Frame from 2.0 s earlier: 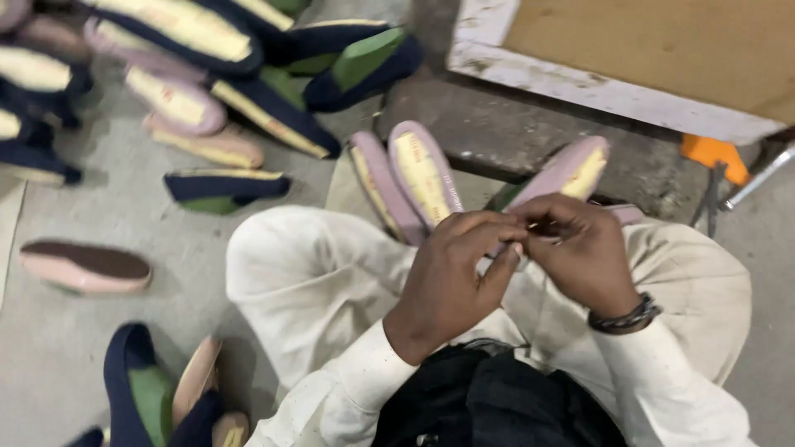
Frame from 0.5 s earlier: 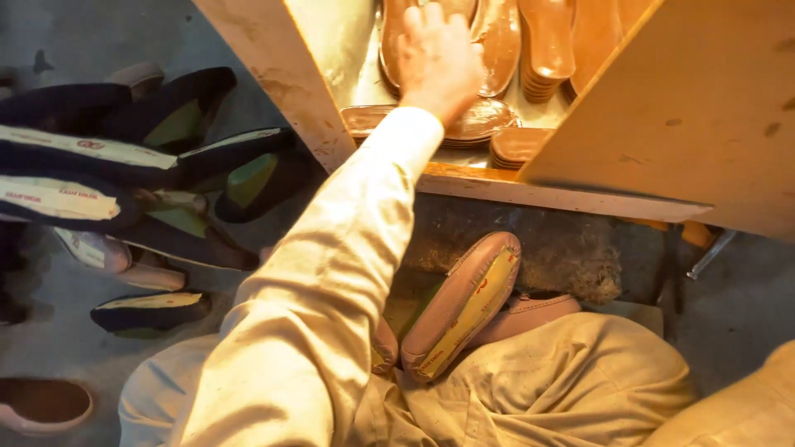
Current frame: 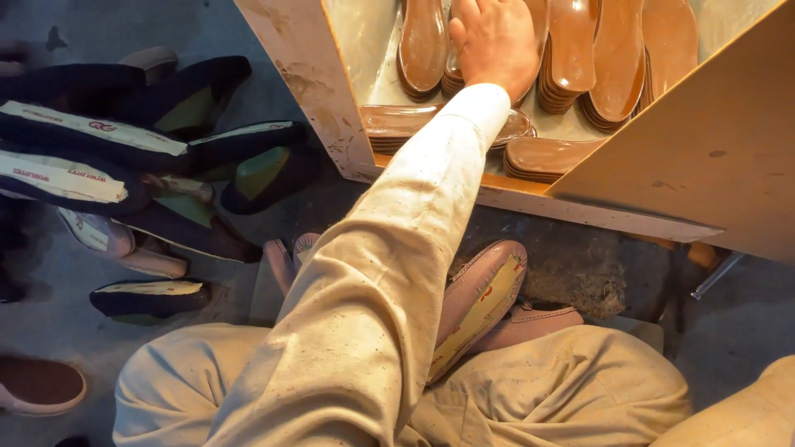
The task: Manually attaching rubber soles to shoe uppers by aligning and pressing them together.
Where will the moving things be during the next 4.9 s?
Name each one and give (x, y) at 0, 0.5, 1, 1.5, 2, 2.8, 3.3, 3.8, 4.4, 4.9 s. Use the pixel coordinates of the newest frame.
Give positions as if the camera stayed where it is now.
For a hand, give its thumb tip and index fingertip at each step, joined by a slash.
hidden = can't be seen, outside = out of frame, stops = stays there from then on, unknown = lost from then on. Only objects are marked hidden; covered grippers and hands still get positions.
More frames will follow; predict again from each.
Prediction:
brown rubber sole: hidden (434, 336) outside outside outside outside outside outside outside outside
pink shoe upper on green last: (478, 304) (478, 304) (468, 317) (296, 421) outside outside outside outside outside outside
left hand: (509, 31)/(517, 19) (432, 347)/(449, 306) (505, 294)/(466, 242) (273, 387)/(274, 329) outside outside outside outside outside outside

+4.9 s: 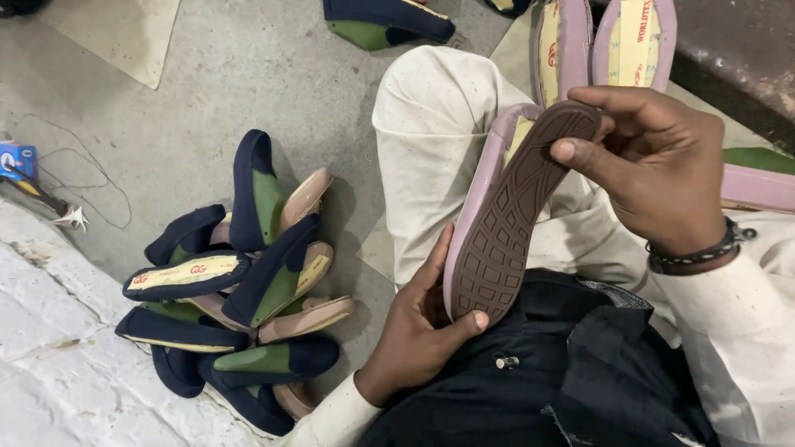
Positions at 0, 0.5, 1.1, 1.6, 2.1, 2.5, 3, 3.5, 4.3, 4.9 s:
brown rubber sole: (513, 214) (498, 213) (512, 214) (534, 240) (506, 229) (498, 234) (496, 186) (491, 193) (522, 193) (540, 204)
pink shoe upper on green last: (487, 205) (475, 200) (513, 165) (532, 178) (542, 224) (533, 235) (529, 179) (522, 184) (525, 163) (565, 186)
left hand: (487, 314)/(448, 225) (481, 308)/(445, 221) (546, 238)/(500, 110) (542, 193)/(537, 117) (508, 106)/(562, 106) (521, 230)/(502, 176) (547, 247)/(506, 168) (523, 234)/(481, 166) (472, 184)/(452, 144) (560, 201)/(538, 131)
right hand: (555, 149)/(575, 96) (529, 139)/(540, 94) (537, 193)/(567, 166) (564, 200)/(576, 194) (537, 160)/(537, 80) (516, 206)/(529, 118) (519, 295)/(556, 192) (521, 229)/(545, 205) (611, 244)/(612, 183) (567, 255)/(586, 232)

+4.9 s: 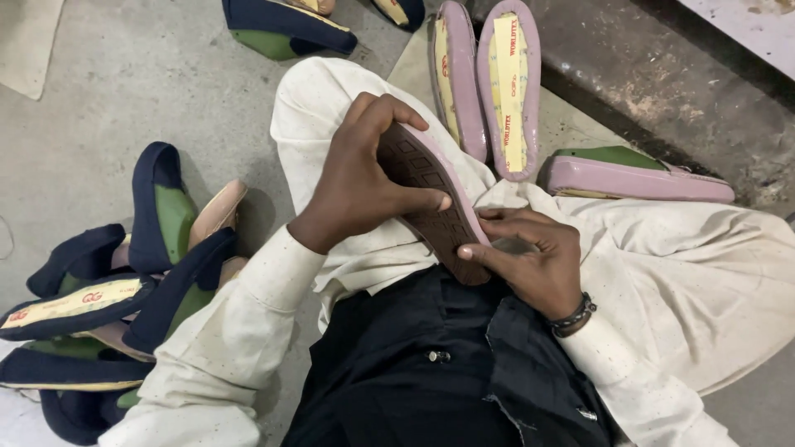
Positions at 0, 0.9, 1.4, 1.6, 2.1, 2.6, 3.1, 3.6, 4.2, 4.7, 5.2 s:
brown rubber sole: (432, 205) (459, 241) (490, 259) (499, 236) (534, 139) (504, 184) (516, 223) (443, 194) (106, 59) (116, 62) (116, 62)
pink shoe upper on green last: (452, 186) (467, 196) (469, 267) (474, 251) (513, 160) (481, 174) (505, 187) (395, 190) (87, 74) (104, 73) (104, 73)
left hand: (446, 201)/(418, 135) (456, 174)/(458, 168) (457, 111)/(480, 155) (485, 100)/(483, 142) (568, 24)/(506, 47) (518, 157)/(509, 65) (537, 163)/(533, 160) (420, 139)/(389, 154) (132, 84)/(139, 104) (236, 88)/(238, 87) (459, 146)/(466, 130)
right hand: (463, 251)/(477, 228) (461, 204)/(479, 181) (497, 97)/(498, 142) (508, 79)/(505, 128) (496, 254)/(514, 177) (519, 223)/(525, 165) (561, 157)/(543, 141) (494, 176)/(494, 121) (383, 213)/(385, 170) (357, 182)/(358, 167) (467, 155)/(460, 144)

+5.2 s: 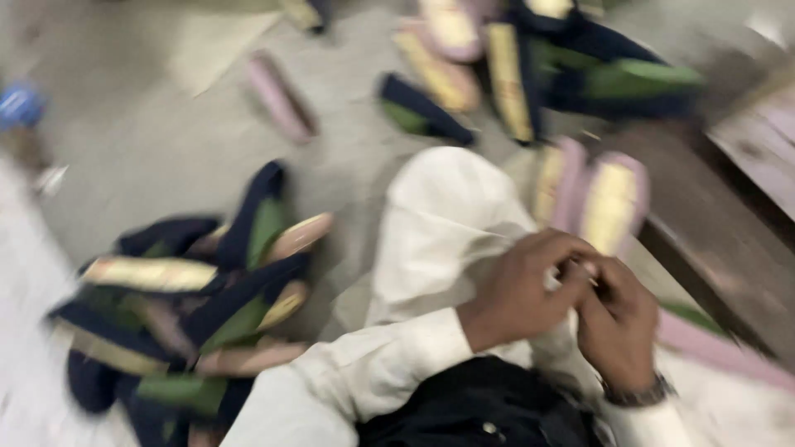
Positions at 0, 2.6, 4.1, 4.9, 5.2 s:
brown rubber sole: hidden (761, 286) (564, 287) (562, 289) (557, 287)
pink shoe upper on green last: (611, 205) (611, 205) (542, 222) (535, 229) (533, 224)
left hand: (586, 271)/(595, 259) (749, 348)/(777, 297) (567, 195)/(594, 151) (594, 208)/(599, 178) (596, 205)/(602, 187)
right hand: (576, 276)/(569, 264) outside (586, 278)/(621, 233) (569, 269)/(611, 220) (566, 272)/(605, 224)

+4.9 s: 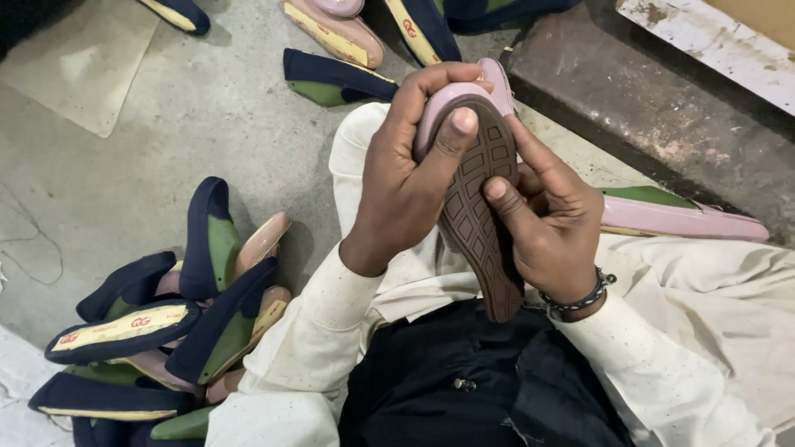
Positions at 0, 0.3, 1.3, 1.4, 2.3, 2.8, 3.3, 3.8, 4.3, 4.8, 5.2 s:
brown rubber sole: (482, 205) (477, 205) (485, 241) (487, 243) (456, 245) (451, 241) (470, 242) (484, 233) (470, 232) (471, 255) (449, 217)
pink shoe upper on green last: (445, 155) (441, 151) (438, 230) (446, 234) (435, 234) (429, 233) (465, 199) (490, 196) (503, 225) (502, 257) (481, 212)
left hand: (469, 110)/(474, 78) (474, 107)/(477, 87) (423, 325)/(385, 253) (446, 339)/(414, 241) (443, 329)/(413, 244) (439, 328)/(410, 244) (489, 276)/(446, 168) (509, 230)/(492, 149) (465, 139)/(494, 117) (476, 228)/(466, 200) (457, 226)/(465, 200)
right hand: (489, 183)/(514, 120) (487, 187)/(510, 126) (533, 185)/(560, 129) (529, 191)/(552, 139) (479, 187)/(498, 153) (474, 181)/(478, 145) (490, 213)/(514, 187) (514, 219)/(526, 218) (520, 154)/(506, 127) (485, 190)/(489, 150) (478, 310)/(497, 215)

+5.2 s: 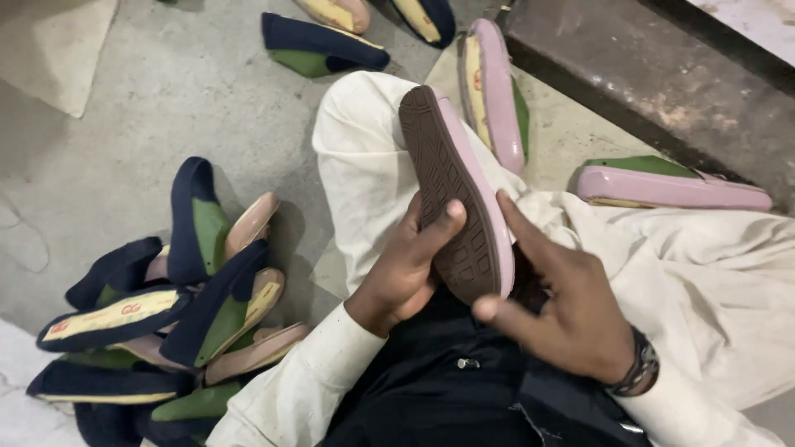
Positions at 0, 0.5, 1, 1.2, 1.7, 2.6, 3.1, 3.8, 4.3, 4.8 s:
brown rubber sole: (447, 196) (460, 201) (467, 198) (466, 201) (496, 219) (481, 219) (486, 233) (520, 227) (568, 202) (551, 156)
pink shoe upper on green last: (482, 189) (489, 190) (491, 189) (490, 196) (498, 187) (499, 192) (494, 187) (520, 171) (584, 149) (584, 173)
left hand: (457, 206)/(464, 176) (518, 240)/(477, 198) (471, 214)/(455, 192) (468, 216)/(459, 195) (450, 229)/(430, 164) (490, 219)/(476, 150) (490, 197)/(493, 164) (496, 138)/(498, 173) (552, 139)/(547, 168) (516, 35)/(515, 118)
right hand: (480, 294)/(500, 193) (508, 277)/(521, 217) (494, 229)/(510, 204) (468, 173)/(488, 155) (574, 202)/(560, 153) (491, 233)/(511, 226) (497, 216)/(515, 207) (540, 129)/(537, 170) (648, 134)/(588, 152) (516, 267)/(549, 183)

